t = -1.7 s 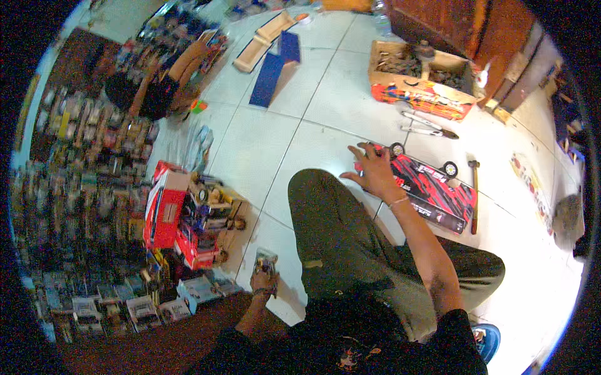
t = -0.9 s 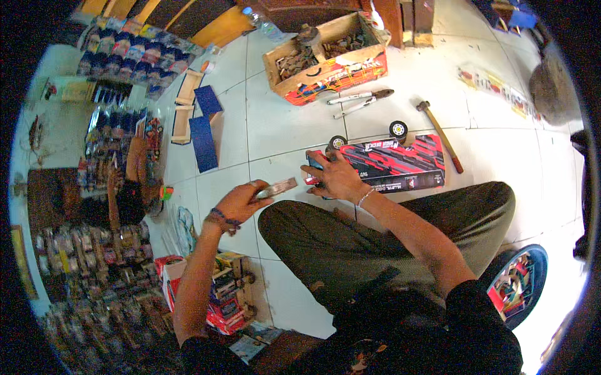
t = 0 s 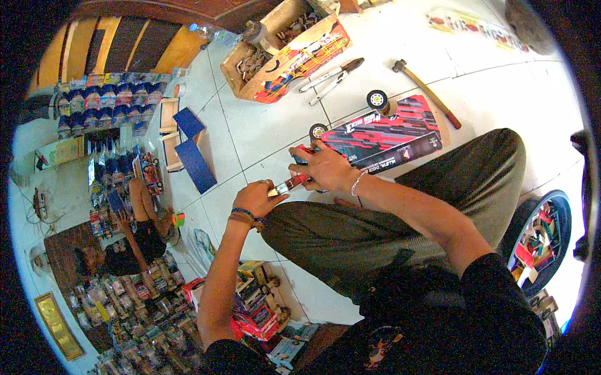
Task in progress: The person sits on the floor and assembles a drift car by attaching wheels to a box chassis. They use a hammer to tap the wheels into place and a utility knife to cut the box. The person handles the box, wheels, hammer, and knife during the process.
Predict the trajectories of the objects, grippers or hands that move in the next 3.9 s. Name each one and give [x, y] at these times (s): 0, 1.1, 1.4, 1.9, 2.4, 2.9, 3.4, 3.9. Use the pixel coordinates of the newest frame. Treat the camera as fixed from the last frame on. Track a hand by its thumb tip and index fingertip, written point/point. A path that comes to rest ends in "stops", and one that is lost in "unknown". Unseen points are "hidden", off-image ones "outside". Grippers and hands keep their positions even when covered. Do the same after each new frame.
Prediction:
red and black toy bus: [380, 141] [376, 136] [370, 143] [350, 101] [363, 116] [367, 138] stops
metal staple gun: [286, 186] [284, 182] [255, 190] [284, 237] [284, 244] [285, 249] [290, 248] [289, 243]
left hand: [288, 197]/[270, 193] [292, 190]/[268, 188] [262, 196]/[250, 196] [299, 233]/[285, 231] [303, 235]/[289, 232] [312, 237]/[296, 233] [315, 247]/[297, 243] [307, 251]/[293, 242]
right hand: [308, 188]/[293, 169] [309, 186]/[294, 168] [323, 164]/[315, 128] [357, 127]/[336, 121] [377, 151]/[363, 144] [380, 189]/[378, 179] [316, 17]/[323, 16] [302, 11]/[316, 7]

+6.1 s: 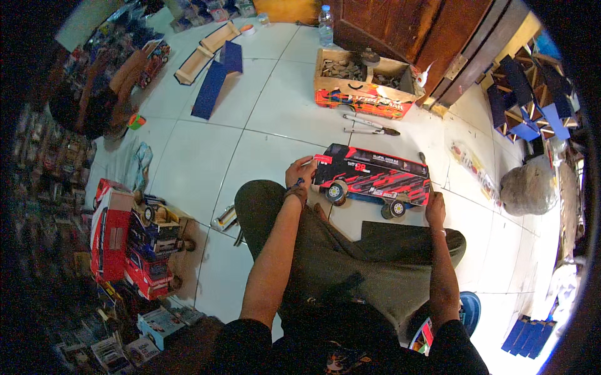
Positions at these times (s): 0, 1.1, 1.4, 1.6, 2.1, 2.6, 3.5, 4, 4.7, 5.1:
wooden-handled hammer: [428, 183] [353, 165] [353, 164] [348, 174] [352, 168] [337, 174] [409, 180] [408, 186] stops
metal staple gun: [226, 218] [226, 218] [226, 218] [226, 218] [226, 218] [226, 218] [231, 215] [226, 201] [296, 158] [301, 151]
left hand: [315, 161]/[312, 157] [317, 158]/[316, 156] [318, 159]/[317, 157] [318, 159]/[316, 157] [319, 160]/[316, 156] [318, 162]/[315, 158] [240, 228]/[227, 212] [227, 207]/[219, 201] [289, 167]/[278, 154] [296, 164]/[278, 152]
right hand: [430, 195]/[435, 194] [362, 200]/[361, 175] [363, 199]/[360, 173] [362, 201]/[356, 176] [358, 203]/[357, 178] [352, 202]/[346, 178] [412, 198]/[416, 183] [312, 177]/[323, 155] stops

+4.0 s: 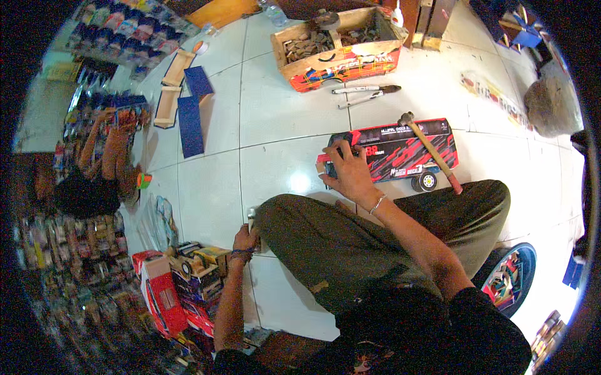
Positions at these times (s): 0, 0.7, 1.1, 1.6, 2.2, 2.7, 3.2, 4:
red and black toy bus: [393, 153] [392, 153] [392, 152] [391, 152] [392, 151] [391, 151] [390, 150] [374, 143]
metal staple gun: [254, 223] [295, 169] [296, 160] [296, 155] [293, 155] [293, 154] [291, 152] hidden
left hand: [257, 228]/[248, 224] [294, 179]/[279, 167] [300, 172]/[278, 165] [301, 168]/[279, 157] [301, 164]/[278, 155] [300, 163]/[278, 153] [298, 163]/[278, 153] [367, 163]/[366, 152]
right hand: [322, 177]/[325, 150] [321, 171]/[326, 152] [320, 173]/[324, 153] [319, 170]/[324, 153] [318, 172]/[323, 152] [319, 171]/[324, 152] [317, 172]/[322, 152] [339, 147]/[342, 131]

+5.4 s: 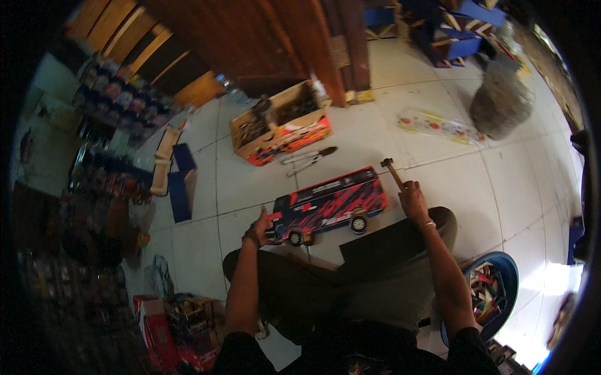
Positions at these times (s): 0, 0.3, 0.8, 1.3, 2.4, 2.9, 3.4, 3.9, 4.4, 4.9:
red and black toy bus: [329, 206] [329, 205] [331, 199] [342, 173] [339, 170] stops
wooden-handled hammer: [396, 178] [384, 187] stops
left hand: [264, 205]/[274, 217] [271, 210]/[281, 215] [282, 237]/[265, 226] [339, 238]/[309, 230] [335, 230]/[325, 227] stops
right hand: [401, 194]/[406, 184] [389, 184]/[393, 182] [394, 153]/[392, 163] [362, 126]/[361, 128] [367, 226]/[373, 219] [368, 227]/[368, 221] [369, 227]/[369, 223] [371, 227]/[370, 223] [373, 226]/[372, 222] [383, 209]/[382, 198]

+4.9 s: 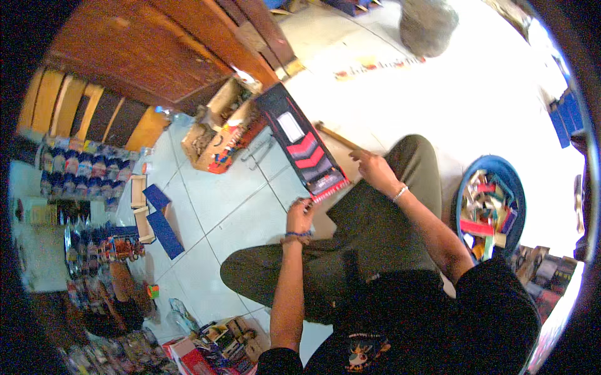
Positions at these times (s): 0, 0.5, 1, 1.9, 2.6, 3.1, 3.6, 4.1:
red and black toy bus: [299, 141] [316, 142] [306, 144] [289, 147] stops
white glue bottle: [245, 78] [248, 76] [316, 85] [385, 170] stops
left hand: [318, 204]/[312, 202] [337, 212]/[328, 205] [336, 218]/[329, 211] [321, 220]/[319, 216] stops
right hand: [357, 162]/[351, 153] [255, 85]/[262, 71] [315, 98]/[316, 89] [378, 178]/[381, 177] [375, 179]/[377, 176] [374, 179]/[377, 176] [375, 181]/[379, 180] [377, 179]/[382, 178]

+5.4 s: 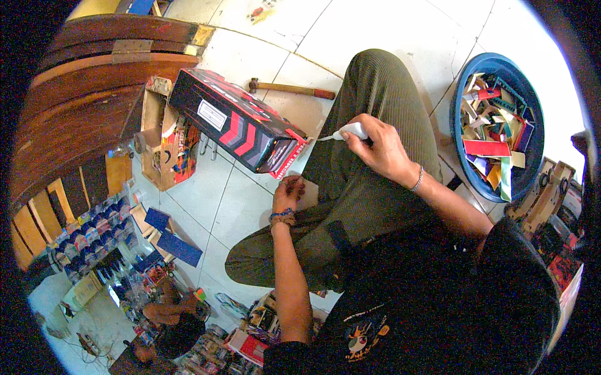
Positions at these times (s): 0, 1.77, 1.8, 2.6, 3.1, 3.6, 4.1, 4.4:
white glue bottle: [351, 132] [352, 128] [354, 128] [293, 183] [285, 174] [288, 172] [289, 171] [288, 177]
left hand: [301, 179]/[299, 178] [304, 179]/[299, 176] [304, 178]/[300, 176] [311, 163]/[298, 157] [314, 161]/[300, 154] stops
right hand: [346, 137]/[354, 132] [345, 131]/[352, 127] [345, 131]/[353, 128] [298, 185]/[279, 179] [292, 175]/[274, 171] [295, 176]/[277, 168] [293, 174]/[279, 168] [292, 180]/[278, 174]

